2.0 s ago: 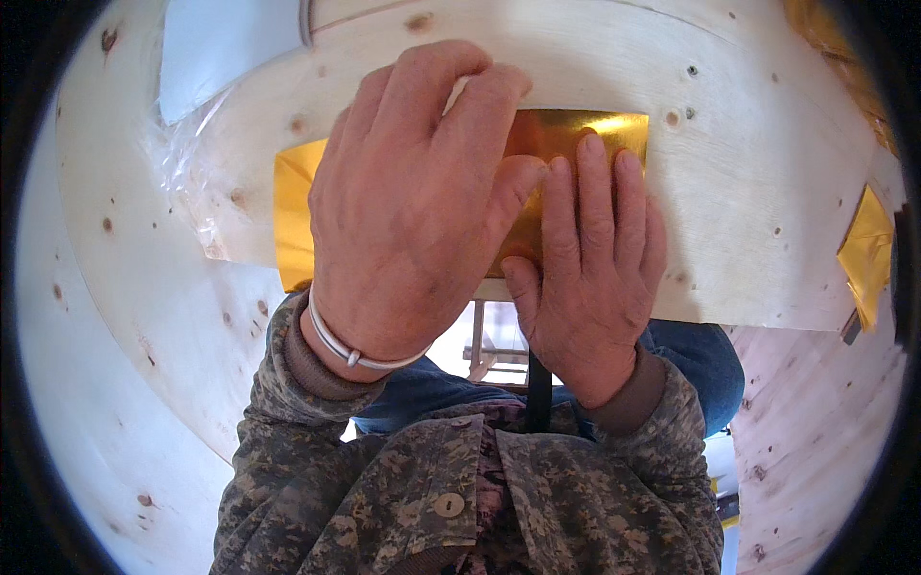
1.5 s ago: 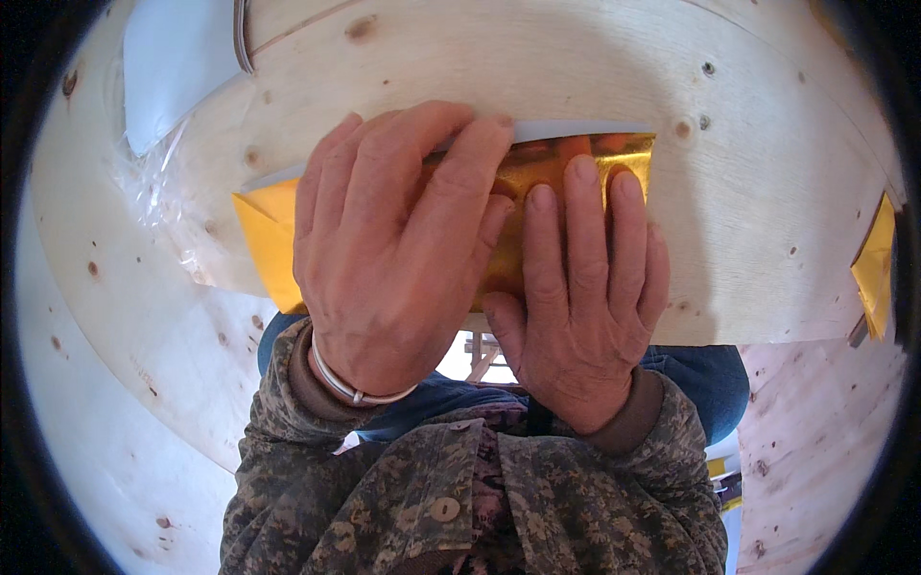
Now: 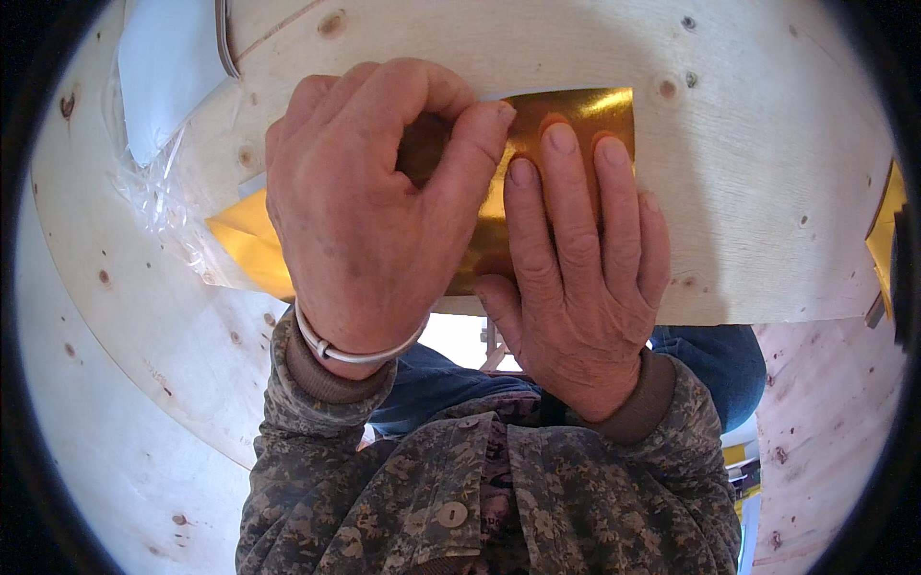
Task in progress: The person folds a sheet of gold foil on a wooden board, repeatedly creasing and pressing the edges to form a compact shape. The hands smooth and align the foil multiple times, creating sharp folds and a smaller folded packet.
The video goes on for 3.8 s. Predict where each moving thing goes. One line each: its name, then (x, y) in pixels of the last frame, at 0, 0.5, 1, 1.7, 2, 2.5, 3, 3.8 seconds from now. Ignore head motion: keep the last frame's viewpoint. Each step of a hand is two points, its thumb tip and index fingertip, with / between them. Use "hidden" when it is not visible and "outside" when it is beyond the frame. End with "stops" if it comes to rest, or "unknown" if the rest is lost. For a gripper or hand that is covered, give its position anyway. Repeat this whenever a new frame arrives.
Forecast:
gold foil sheet: (486, 208) (486, 216) (487, 217) (490, 219) (489, 218) (494, 219) (497, 226) (500, 225)
left hand: (464, 114)/(446, 114) (474, 128)/(453, 119) (474, 119)/(449, 116) (475, 121)/(449, 118) (475, 121)/(449, 118) (476, 120)/(450, 117) (480, 118)/(454, 116) (483, 115)/(454, 116)

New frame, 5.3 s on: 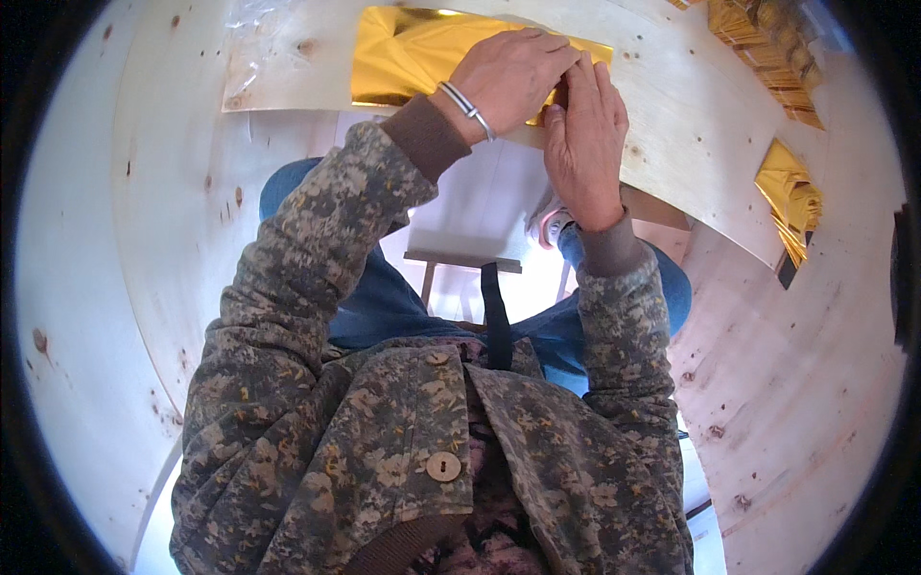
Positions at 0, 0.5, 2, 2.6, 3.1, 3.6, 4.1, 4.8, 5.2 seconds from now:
gold foil sheet: (453, 55) (453, 50) (495, 65) (483, 71) (462, 72) (475, 56) (488, 52) (492, 40) (489, 37)
left hand: (556, 78)/(574, 49) (558, 75)/(573, 43) (532, 100)/(564, 64) (546, 94)/(569, 63) (552, 85)/(568, 64) (565, 84)/(576, 57) (645, 177)/(611, 82) (611, 147)/(557, 75) (587, 132)/(518, 71)
right hand: (553, 108)/(569, 60) (575, 102)/(572, 58) (542, 104)/(577, 64) (604, 94)/(598, 58) (569, 79)/(570, 36) (568, 80)/(575, 32) (563, 74)/(571, 25) (569, 61)/(575, 18) (572, 59)/(576, 18)

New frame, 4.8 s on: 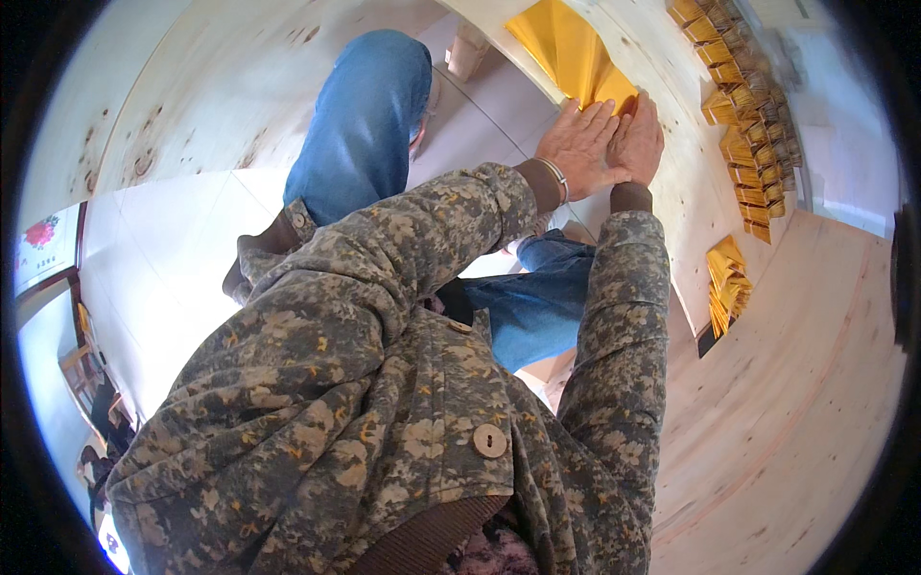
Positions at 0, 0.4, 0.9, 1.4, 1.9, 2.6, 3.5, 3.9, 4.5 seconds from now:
left hand: (626, 177)/(615, 115) (616, 158)/(594, 96) (586, 116)/(549, 59) (553, 83)/(515, 30) (521, 85)/(505, 26) (667, 140)/(660, 102) (499, 69)/(538, 41) (487, 60)/(526, 43) (505, 53)/(515, 48)
right hand: (622, 113)/(642, 92) (626, 113)/(644, 92) (626, 113)/(644, 90) (627, 113)/(645, 91) (626, 114)/(644, 91) (616, 122)/(636, 100) (628, 123)/(644, 98) (631, 130)/(643, 103) (643, 131)/(648, 114)

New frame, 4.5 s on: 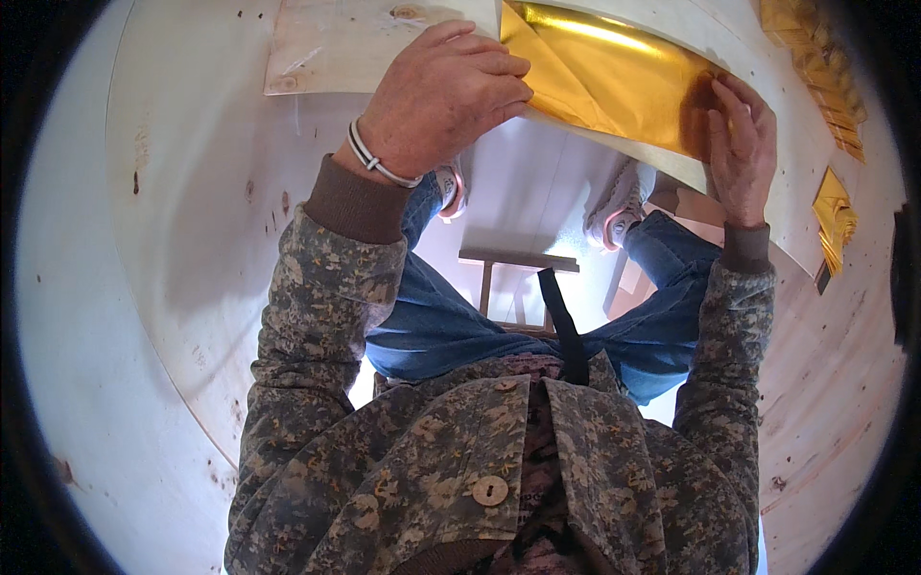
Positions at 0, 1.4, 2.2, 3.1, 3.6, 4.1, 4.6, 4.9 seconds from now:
gold foil sheet: (616, 81) (641, 69) (629, 71) (633, 71) (630, 73) (629, 66) (607, 56) (602, 70)
left hand: (513, 106)/(521, 90) (580, 117)/(588, 58) (622, 151)/(587, 63) (611, 142)/(565, 50) (610, 141)/(560, 49) (609, 142)/(557, 44) (608, 75)/(505, 45) (531, 94)/(535, 50)
right hand: (720, 107)/(718, 81) (612, 115)/(621, 91) (633, 126)/(630, 73) (631, 125)/(626, 75) (624, 117)/(622, 69) (619, 127)/(611, 73) (597, 153)/(595, 110) (596, 152)/(589, 113)

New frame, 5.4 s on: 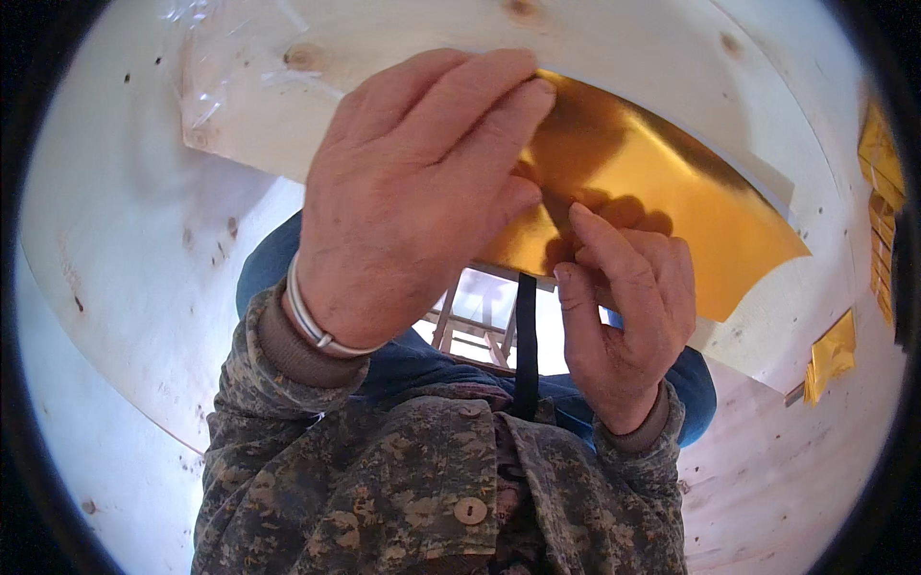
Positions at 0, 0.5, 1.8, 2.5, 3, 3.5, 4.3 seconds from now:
gold foil sheet: (604, 187) (642, 208) (647, 206) (623, 205) (665, 223) (683, 219) (681, 214)
left hand: (494, 180)/(536, 89) (463, 161)/(504, 85) (459, 175)/(487, 50) (453, 140)/(449, 66) (594, 189)/(636, 155) (655, 152)/(671, 143) (650, 136)/(662, 131)
right hand: (565, 267)/(578, 212) (664, 252)/(750, 217) (657, 266)/(729, 218) (674, 263)/(749, 219) (661, 260)/(737, 214) (660, 263)/(725, 215) (662, 262)/(722, 212)

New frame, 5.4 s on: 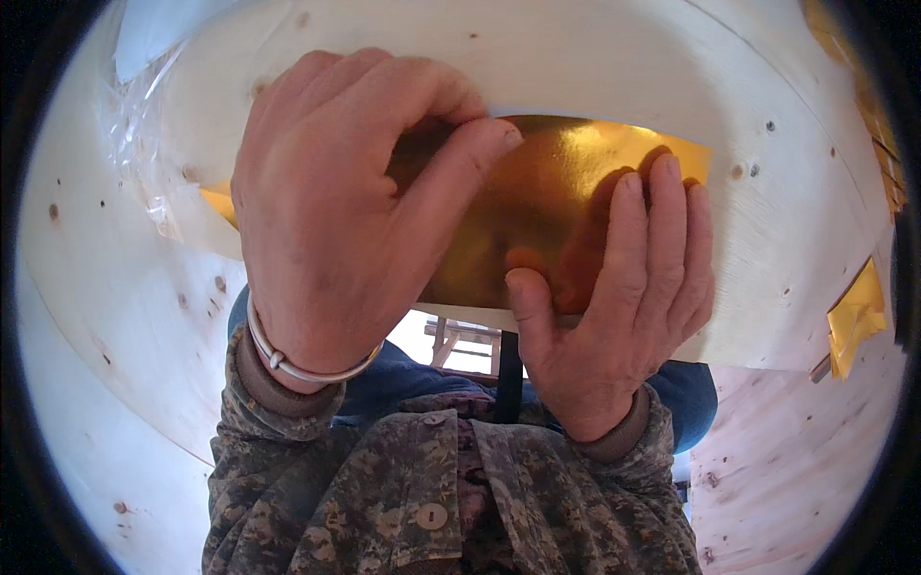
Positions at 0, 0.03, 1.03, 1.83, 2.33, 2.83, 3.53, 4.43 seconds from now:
left hand: (453, 130)/(442, 122) (453, 129)/(441, 120) (463, 123)/(440, 116) (465, 130)/(443, 124) (461, 117)/(436, 113) (463, 121)/(438, 117) (461, 134)/(444, 127) (477, 124)/(451, 115)
right hand: (517, 266)/(618, 172) (517, 265)/(618, 171) (514, 265)/(589, 172) stops

